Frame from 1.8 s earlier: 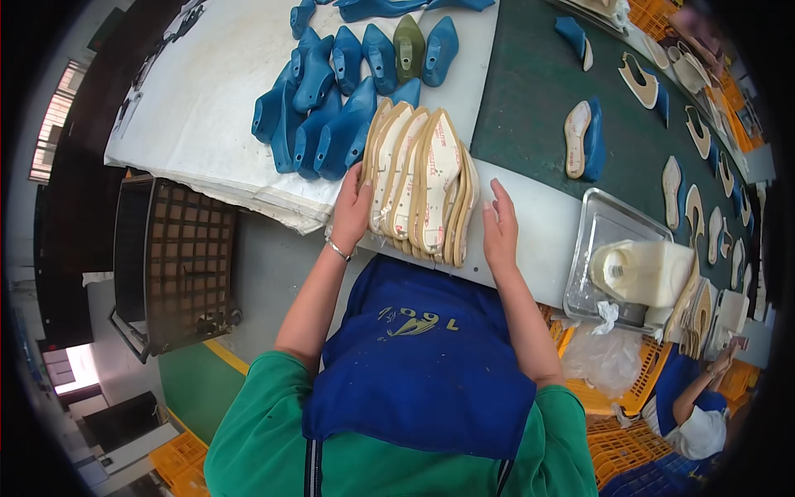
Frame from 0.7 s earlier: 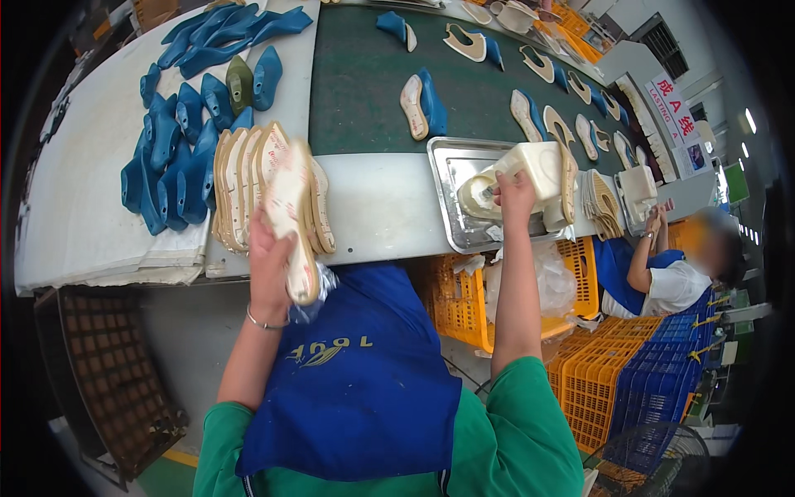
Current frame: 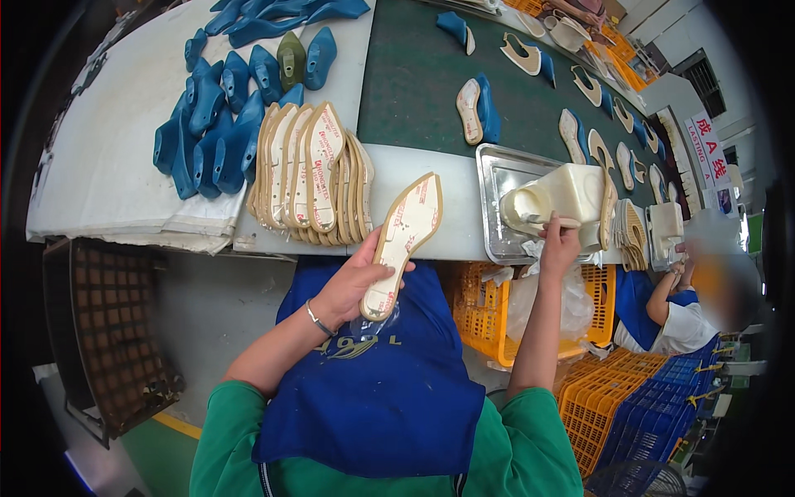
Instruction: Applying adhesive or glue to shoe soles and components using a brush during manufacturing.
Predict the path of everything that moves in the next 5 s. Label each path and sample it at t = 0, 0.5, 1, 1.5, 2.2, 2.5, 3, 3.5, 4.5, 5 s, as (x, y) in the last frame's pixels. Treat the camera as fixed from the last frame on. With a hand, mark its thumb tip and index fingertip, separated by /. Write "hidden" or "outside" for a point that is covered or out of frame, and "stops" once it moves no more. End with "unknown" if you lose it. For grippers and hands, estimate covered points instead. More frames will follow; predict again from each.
tan-edged insole with white printed face: (401, 242) (418, 221) (414, 221) (412, 217) (406, 214) (403, 217) (405, 215) (394, 215) stops
glue brush with pale handle: (554, 221) (555, 230) (488, 173) (493, 156) (493, 187) (500, 161) (509, 143) (439, 216) (422, 195) (406, 221)
small clear plastic film: (370, 326) (377, 303) (363, 302) (356, 303) (353, 302) (349, 305) (350, 305) (365, 303) stops
left hand: (393, 272)/(395, 229) (402, 246)/(412, 220) (389, 248)/(400, 221) (382, 246)/(395, 220) (379, 245)/(389, 217) (375, 249)/(385, 219) (375, 247)/(387, 219) (379, 235)/(389, 207) stops
right hand: (551, 214)/(548, 219) (571, 226)/(561, 225) (483, 175)/(484, 174) (483, 160)/(484, 156) (487, 187)/(490, 184) (494, 162)/(497, 158) (510, 141)/(508, 140) (432, 219)/(436, 215) (415, 198)/(426, 192) (394, 232)/(410, 220)

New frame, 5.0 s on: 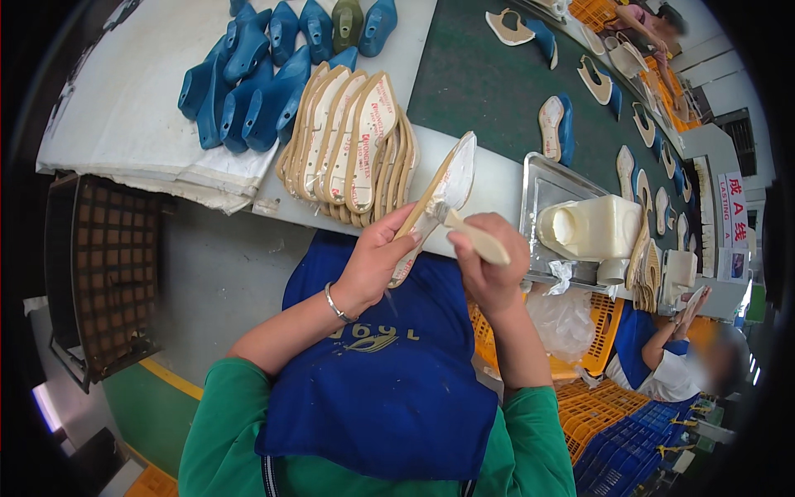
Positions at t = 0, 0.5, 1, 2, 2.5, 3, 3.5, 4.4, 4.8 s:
tan-edged insole with white printed face: (437, 205) (442, 212) (439, 206) (510, 138) (524, 133) (519, 154) (516, 162) (479, 126) (440, 124)
glue brush with pale handle: (467, 231) (555, 159) (566, 161) (515, 187) (521, 179) (517, 199) (515, 207) (485, 202) (491, 223)
blue plastic shoe last: (378, 25) (378, 25) (378, 25) (378, 25) (383, 21) (469, 60) (474, 79) (520, 81) (520, 81)
left hand: (420, 234)/(429, 203) (417, 243)/(428, 213) (412, 240)/(424, 209) (436, 59)/(420, 39) (382, 42)/(369, 18) (439, 89)/(457, 67) (449, 124)/(460, 88) (482, 171)/(480, 142) (453, 151)/(455, 144)
right hand: (444, 236)/(466, 228) (559, 151)/(556, 158) (568, 152)/(566, 158) (502, 175)/(498, 177) (510, 165)/(505, 167) (505, 186)/(501, 187) (504, 194)/(500, 195) (474, 198)/(468, 202) (457, 225)/(467, 200)

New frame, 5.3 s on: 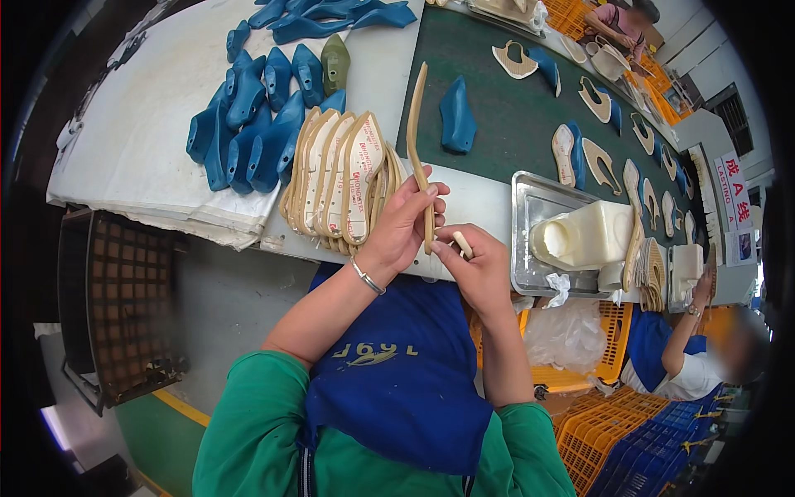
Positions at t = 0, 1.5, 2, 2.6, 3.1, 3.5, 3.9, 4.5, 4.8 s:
tan-edged insole with white printed face: (419, 159) (403, 172) (412, 180) (422, 185) (415, 187) (411, 191) (418, 194) (443, 190) (460, 183)
glue brush with pale handle: (463, 245) (470, 265) (454, 292) (479, 261) (464, 257) (467, 255) (473, 246) (484, 251) (498, 251)
small clear plastic film: hidden (423, 281) (425, 276) (428, 281) (428, 281) (429, 281) (442, 283) (437, 271) (434, 250)
left hand: (429, 188)/(434, 170) (406, 193)/(437, 177) (410, 196)/(441, 188) (420, 203)/(449, 199) (417, 204)/(443, 203) (416, 205)/(441, 204) (419, 207)/(445, 206) (429, 207)/(457, 212) (451, 257)/(450, 225)
right hand: (434, 247)/(439, 235) (445, 262)/(454, 238) (440, 271)/(445, 258) (460, 240)/(466, 234) (447, 257)/(453, 203) (444, 253)/(454, 204) (448, 247)/(465, 202) (455, 242)/(453, 225) (466, 235)/(467, 220)

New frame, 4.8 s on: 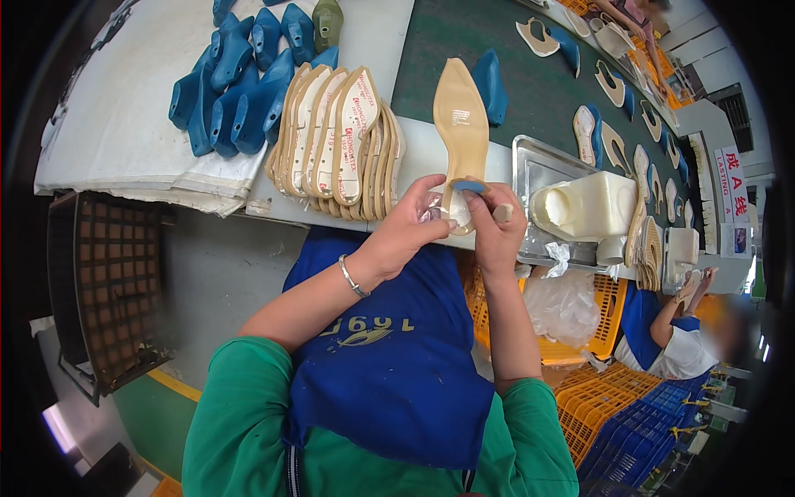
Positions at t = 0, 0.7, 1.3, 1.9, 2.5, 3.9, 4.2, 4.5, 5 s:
tan-edged insole with white printed face: (462, 140) (444, 162) (442, 162) (449, 147) (461, 139) (420, 131) (422, 138) (412, 140) (410, 137)
glue brush with pale handle: (502, 215) (496, 216) (488, 216) (490, 205) (497, 210) (461, 213) (463, 221) (460, 227) (461, 217)
small clear plastic film: (434, 211) (444, 219) (429, 206) (444, 205) (469, 222) (420, 217) stops
left hand: (452, 219)/(450, 186) (441, 210)/(438, 199) (425, 188)/(427, 182) (430, 194)/(445, 186) (451, 212)/(465, 208) (420, 178)/(427, 163) stops
right hand: (468, 197)/(470, 181) (465, 205)/(465, 200) (461, 196)/(464, 199) (466, 182)/(465, 183) (473, 188)/(472, 178) (431, 205)/(439, 174) (448, 204)/(445, 176) (447, 220)/(443, 179) (436, 200)/(434, 185)

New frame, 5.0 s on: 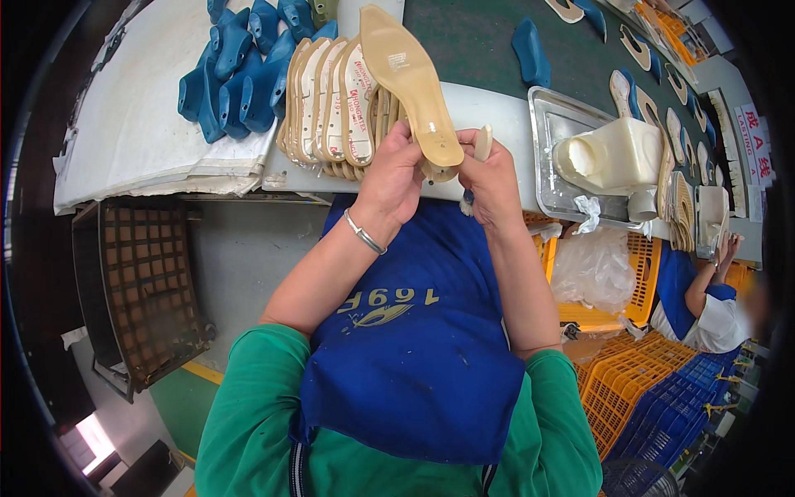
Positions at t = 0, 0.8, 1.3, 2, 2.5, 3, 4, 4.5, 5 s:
tan-edged insole with white printed face: (412, 89) (436, 89) (434, 59) (524, 30) (532, 51) (534, 42) (556, 50) stops
tan-edged insole with white printed face: (358, 99) (358, 99) (358, 99) (358, 99) (358, 99) (358, 99) (374, 76) (372, 78) (463, 147)
glue brush with pale handle: (477, 166) (482, 176) (500, 108) (549, 62) (545, 83) (521, 71) (607, 169) (610, 171) (595, 147)
left hand: (431, 132)/(437, 116) (442, 149)/(442, 119) (432, 146)/(427, 107) (449, 129)/(460, 114) (433, 166)/(445, 150) (414, 165)/(427, 147) (368, 131)/(362, 78) (365, 114)/(358, 83) (442, 162)/(452, 135)
right hand: (447, 150)/(445, 137) (467, 148)/(461, 140) (471, 113)/(472, 110) (530, 59)/(531, 56) (523, 85)/(525, 85) (528, 73)/(528, 73) (606, 165)/(606, 167) (612, 164)/(605, 168) (611, 145)/(601, 143)

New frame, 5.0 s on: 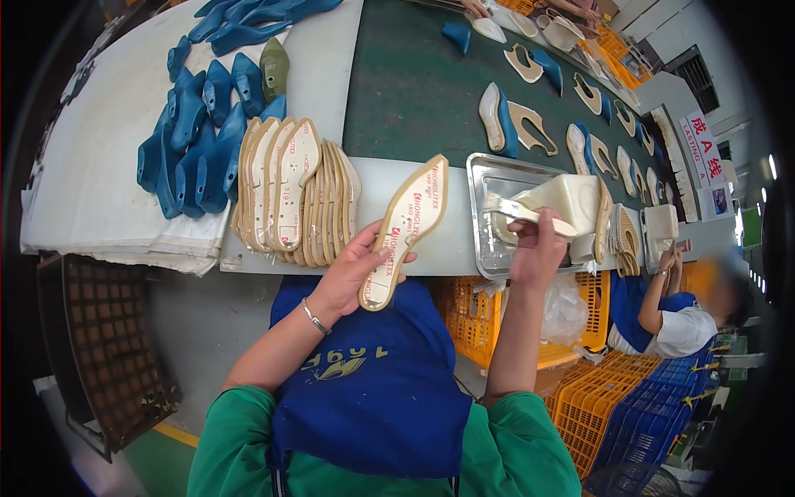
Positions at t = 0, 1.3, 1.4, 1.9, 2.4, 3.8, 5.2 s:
tan-edged insole with white printed face: (404, 230) (390, 231) (388, 231) (386, 229) (383, 227) (371, 230) (375, 228)
glue brush with pale handle: (529, 215) (487, 149) (492, 157) (498, 158) (463, 194) (421, 208) (470, 124)
left hand: (385, 248)/(393, 219) (364, 260)/(375, 228) (363, 259)/(374, 227) unknown
right hand: (545, 212)/(535, 210) (476, 149)/(481, 151) (481, 155)/(484, 159) (491, 154)/(492, 158) (458, 188)/(458, 190) (413, 204)/(416, 207) (469, 117)/(470, 127)

